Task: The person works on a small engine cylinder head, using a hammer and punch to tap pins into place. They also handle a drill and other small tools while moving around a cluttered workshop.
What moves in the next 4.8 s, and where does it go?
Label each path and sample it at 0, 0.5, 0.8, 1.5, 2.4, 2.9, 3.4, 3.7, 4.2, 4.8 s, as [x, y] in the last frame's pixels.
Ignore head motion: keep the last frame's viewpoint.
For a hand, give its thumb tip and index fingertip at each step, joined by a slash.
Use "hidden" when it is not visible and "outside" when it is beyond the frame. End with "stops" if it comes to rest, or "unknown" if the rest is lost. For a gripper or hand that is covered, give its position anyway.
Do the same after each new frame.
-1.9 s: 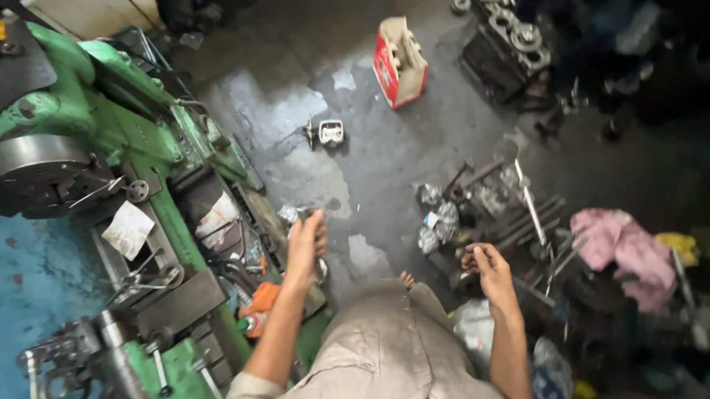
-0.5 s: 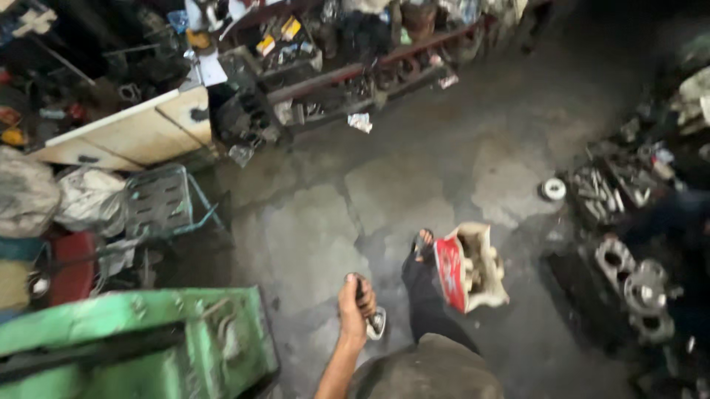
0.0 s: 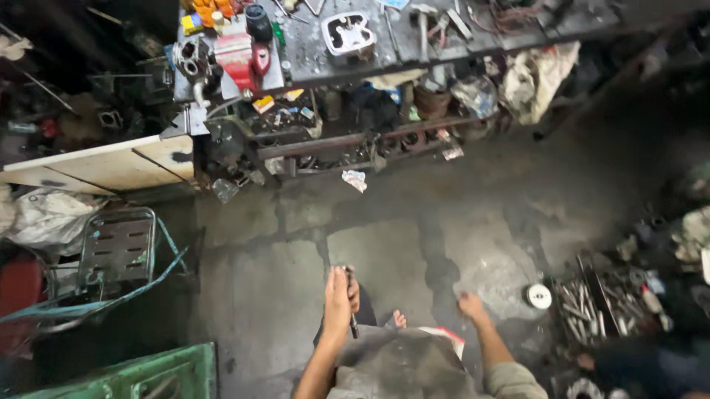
steel punch: [351, 305] [318, 146] [309, 55] [307, 29] [302, 38] stops
white squeeze bottle with pointed nozzle: hidden outside outside outside outside [366, 9] [367, 11] [366, 11] outside outside
left hand: [338, 270]/[353, 272] [319, 149]/[314, 136] [304, 57]/[305, 44] [313, 26]/[298, 12] [345, 17]/[349, 14] [346, 19]/[349, 16] [346, 19]/[347, 16] [346, 18]/[348, 16] [348, 17]/[347, 16] [343, 6]/outside
right hand: [448, 286]/[450, 283] [393, 130]/[390, 128] [392, 75]/[389, 73] outside outside [359, 19]/outside [360, 21]/outside [358, 21]/outside outside outside

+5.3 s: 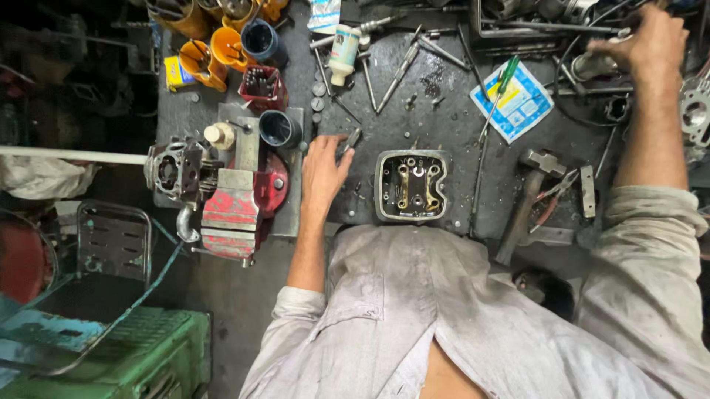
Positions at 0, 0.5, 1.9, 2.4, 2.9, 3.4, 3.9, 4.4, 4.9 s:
steel punch: [349, 143] [347, 147] [428, 120] [424, 122] [428, 120] [428, 121] [429, 123] stops
dark-handled hammer: [526, 197] [526, 197] [526, 197] [533, 190] [526, 190] [539, 132] [529, 109] [530, 119] [525, 121]
white squeeze bottle with pointed nozzle: [599, 61] [612, 48] stops
left hand: [352, 152]/[344, 138] [348, 159]/[339, 151] [448, 123]/[435, 137] [448, 123]/[429, 143] [450, 125]/[430, 142] [450, 127]/[431, 144] stops
right hand: [594, 47]/[633, 22] [523, 122]/[525, 112] [523, 160]/[525, 155] [526, 185]/[552, 188] [522, 169]/[531, 172] [514, 119]/[497, 109] [480, 93]/[474, 103] [480, 100]/[469, 101] [475, 100]/[468, 110]

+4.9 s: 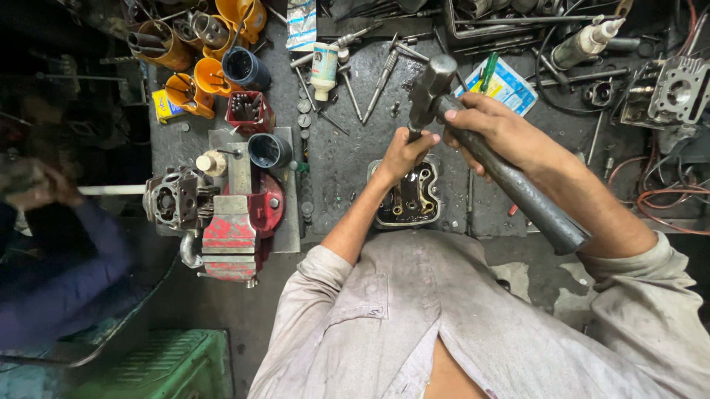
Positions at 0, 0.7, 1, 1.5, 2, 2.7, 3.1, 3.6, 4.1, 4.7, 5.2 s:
steel punch: [414, 134] [415, 135] [415, 135] [415, 136] [417, 136] [418, 137] [405, 117] [377, 164] [370, 168] stops
dark-handled hammer: [484, 150] [482, 157] [483, 154] [477, 163] [471, 169] [471, 169] [491, 166] [502, 195] stops
left hand: [436, 136]/[418, 155] [436, 137]/[419, 156] [437, 138]/[420, 156] [437, 138]/[423, 158] [434, 139]/[436, 155] [437, 141]/[427, 157] [430, 116]/[416, 136] [391, 164]/[386, 151] [386, 167]/[377, 154] [382, 170]/[376, 161] [379, 168]/[370, 156]
right hand: [451, 112]/[446, 120] [444, 115]/[441, 109] [448, 115]/[445, 115] [442, 127]/[448, 108] [434, 135]/[434, 123] [440, 131]/[441, 122] [472, 129]/[463, 127] [487, 180]/[509, 166] [444, 160]/[445, 142] [425, 171]/[427, 158] [423, 173]/[426, 159]

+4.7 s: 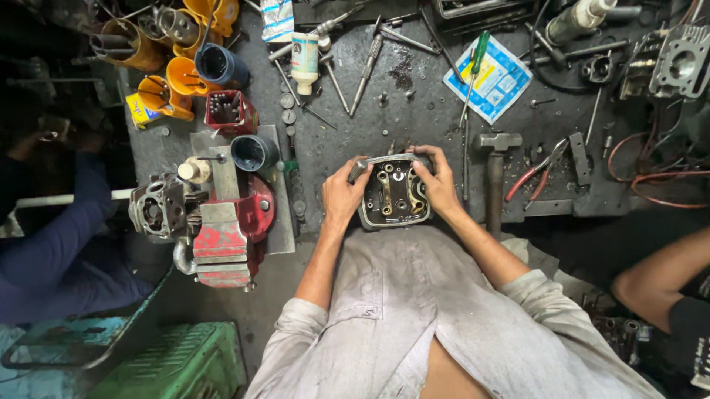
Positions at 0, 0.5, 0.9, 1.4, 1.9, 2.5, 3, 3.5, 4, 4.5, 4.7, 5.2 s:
steel punch: [357, 171] [354, 168] [372, 131] [397, 127] [400, 129] [402, 130] stops
dark-handled hammer: [495, 177] [495, 177] [495, 177] [494, 180] [494, 180] [493, 179] [490, 165] [511, 59] [467, 156] [471, 155] [464, 157] [481, 84]
left hand: [370, 165]/[363, 156] [367, 164]/[357, 151] [395, 123]/[384, 144] [422, 123]/[411, 141] [424, 125]/[409, 146] [429, 134]/[407, 150] [426, 138]/[405, 150] [426, 140]/[405, 150] [427, 141]/[416, 149] [423, 141]/[412, 149] [426, 140]/[416, 149] [426, 143]/[407, 154]
right hand: [415, 163]/[417, 149] [413, 165]/[415, 150] [442, 156]/[444, 146] [505, 159]/[512, 150] [476, 160]/[507, 156] [482, 159]/[503, 152] [471, 122]/[459, 135] [523, 11]/[480, 13] [428, 107]/[421, 123] [419, 103]/[431, 127] [424, 96]/[418, 131] [472, 48]/[452, 73]

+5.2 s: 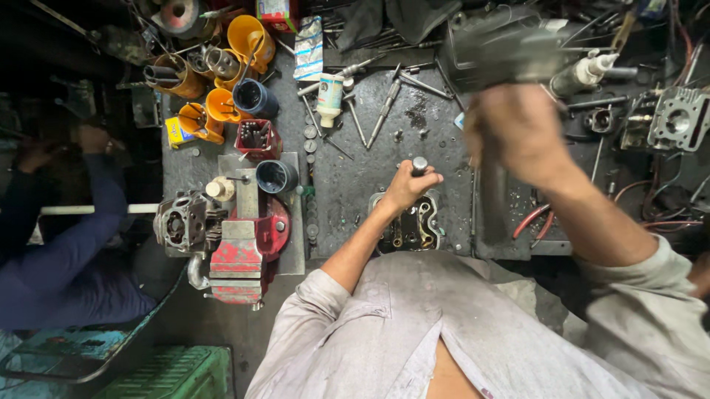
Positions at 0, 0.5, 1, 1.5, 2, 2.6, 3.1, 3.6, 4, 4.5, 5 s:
dark-handled hammer: [495, 127] [510, 169] [479, 208] [567, 120] [493, 195] [472, 216] [590, 128] [491, 216] [576, 128] [501, 213] [492, 213]
left hand: [439, 178]/[421, 187] [438, 179]/[419, 189] [440, 182]/[439, 183] [440, 179]/[422, 190] [441, 179]/[425, 190] [439, 183]/[435, 188] [439, 183]/[423, 192] [443, 180]/[434, 188] [442, 187]/[425, 196] stops
right hand: [487, 97]/[468, 117] [500, 123]/[475, 148] [438, 160]/[439, 185] [622, 123]/[539, 131] [469, 147]/[466, 178] [440, 171]/[443, 191] [675, 137]/[601, 114] [454, 173]/[450, 187] [617, 150]/[555, 125] [474, 167]/[466, 183] [449, 169]/[446, 180]

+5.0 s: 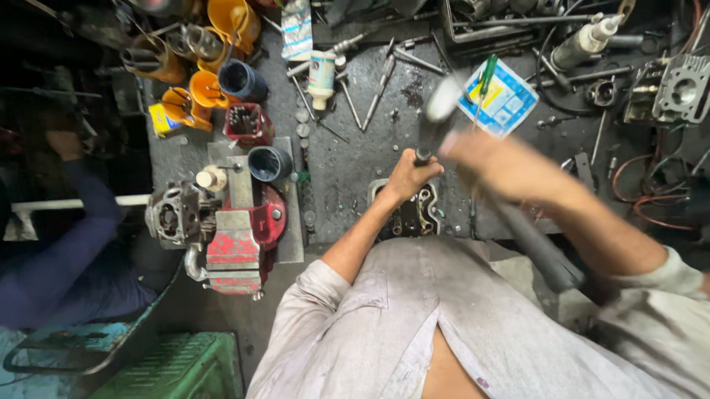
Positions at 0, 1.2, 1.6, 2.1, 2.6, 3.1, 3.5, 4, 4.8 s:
dark-handled hammer: [494, 194] [506, 173] [585, 98] [523, 168] [478, 194] [638, 166] [475, 205] [626, 132] [646, 209]
right hand: [448, 150]/[445, 161] [489, 140]/[476, 158] [557, 107]/[546, 111] [518, 132]/[499, 155] [452, 146]/[459, 167] [630, 142]/[603, 125] [447, 154]/[447, 181] [623, 169]/[590, 153] [605, 175]/[572, 178]

